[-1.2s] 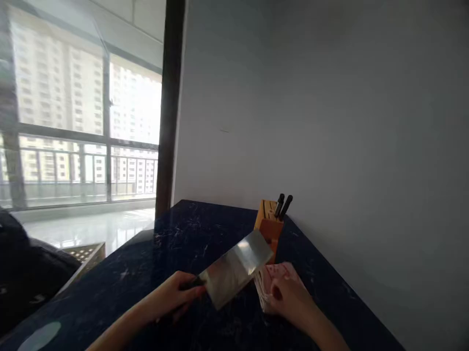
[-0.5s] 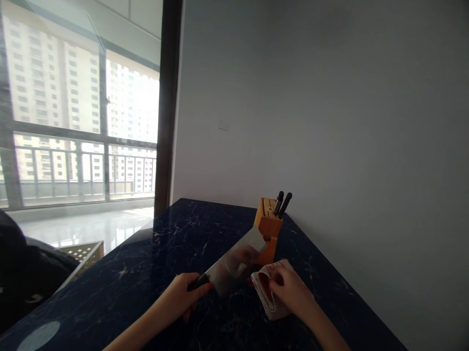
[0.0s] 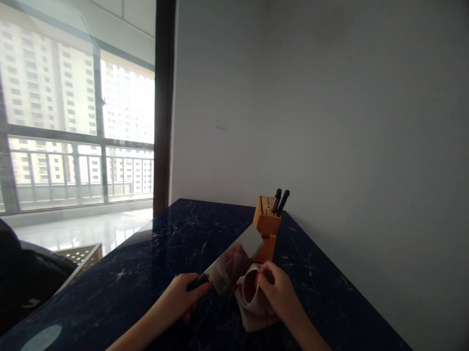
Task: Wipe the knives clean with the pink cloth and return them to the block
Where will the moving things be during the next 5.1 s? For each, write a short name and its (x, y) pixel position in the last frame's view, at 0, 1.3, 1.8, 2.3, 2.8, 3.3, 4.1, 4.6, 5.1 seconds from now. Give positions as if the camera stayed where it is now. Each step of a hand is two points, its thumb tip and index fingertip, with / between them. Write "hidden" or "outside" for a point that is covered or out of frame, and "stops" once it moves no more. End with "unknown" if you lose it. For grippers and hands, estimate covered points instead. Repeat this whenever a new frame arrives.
steel cleaver with black handle: (229, 264) (228, 267) (228, 268) (228, 268) (228, 267) (235, 278) stops
pink patterned cloth: (256, 297) (267, 287) (265, 288) (265, 288) (261, 287) (261, 277) (256, 277) (255, 284) (254, 289)
left hand: (211, 284)/(203, 296) (212, 284)/(203, 298) (212, 284)/(203, 298) (212, 283)/(203, 298) (213, 282)/(204, 299) (222, 293)/(213, 308) stops
right hand: (260, 274)/(261, 279) (276, 303)/(274, 295) (268, 276)/(258, 271) (274, 287)/(258, 271) (270, 270)/(266, 268) (246, 275)/(238, 272) (249, 277)/(239, 262) (253, 272)/(245, 257) (250, 269)/(241, 261)

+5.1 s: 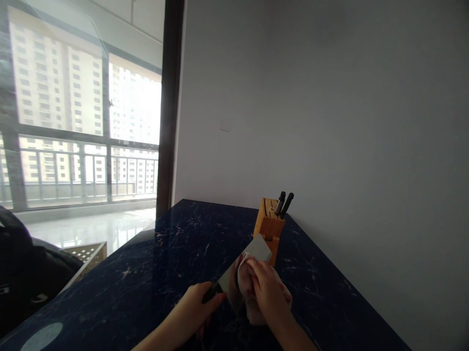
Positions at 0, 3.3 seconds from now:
pink patterned cloth: (258, 291) (256, 304)
left hand: (225, 293)/(217, 306) (218, 289)/(210, 298)
right hand: (254, 271)/(245, 263) (253, 287)/(239, 279)

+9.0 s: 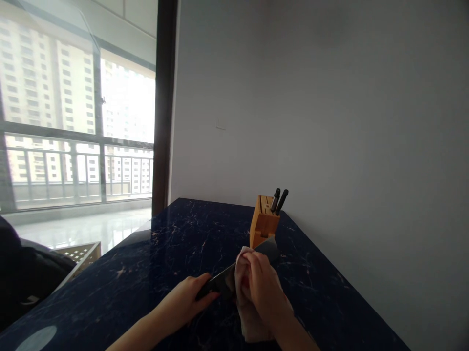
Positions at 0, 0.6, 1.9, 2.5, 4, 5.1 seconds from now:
pink patterned cloth: (252, 299) (264, 296) (260, 299) (258, 302) (257, 301) (253, 303)
right hand: (252, 269)/(243, 255) (277, 252)/(272, 241) (265, 266)/(258, 253) (260, 269)/(251, 258) (261, 263)/(253, 254) (251, 277)/(243, 256)

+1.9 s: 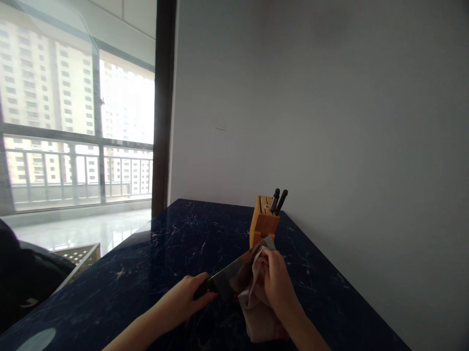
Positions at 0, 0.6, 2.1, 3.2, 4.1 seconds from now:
right hand: (265, 267)/(258, 253) (260, 270)/(251, 259) (261, 263)/(253, 254) (251, 277)/(243, 257) (279, 244)/(275, 237)

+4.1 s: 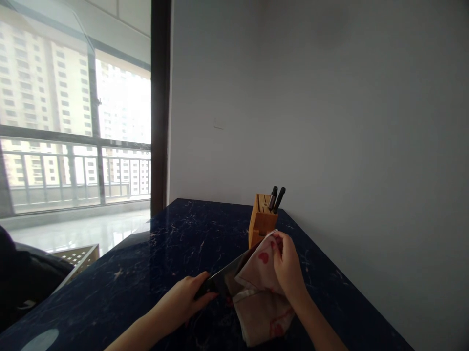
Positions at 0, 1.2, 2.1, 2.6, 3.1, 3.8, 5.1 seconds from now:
pink patterned cloth: (263, 292) (258, 305) (254, 308) (253, 308) (258, 305) (263, 303) (250, 310)
right hand: (276, 242)/(273, 235) (260, 268)/(250, 270) (251, 289)/(244, 293) (253, 276)/(243, 277) (266, 263)/(258, 264) (277, 260)/(274, 261) (256, 270)/(246, 267)

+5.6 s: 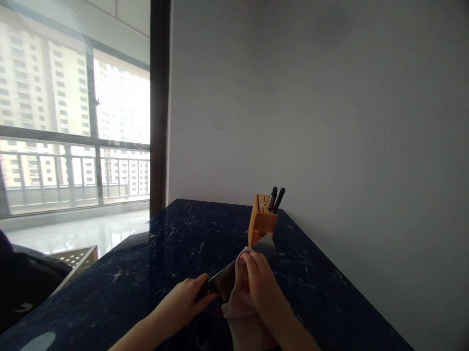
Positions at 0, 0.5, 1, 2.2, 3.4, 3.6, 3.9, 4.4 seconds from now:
steel cleaver with black handle: (232, 275) (231, 273) (235, 272) (234, 268) (234, 260) (235, 261) (232, 268) (231, 272)
pink patterned cloth: (247, 309) (253, 297) (260, 298) (248, 315) (237, 314) (237, 314) (240, 309) (241, 306)
right hand: (247, 272)/(238, 255) (262, 254)/(253, 243) (277, 252)/(272, 242) (249, 287)/(237, 293) (239, 286)/(229, 289) (241, 277)/(233, 277) (249, 265)/(243, 259) (254, 260)/(248, 254)

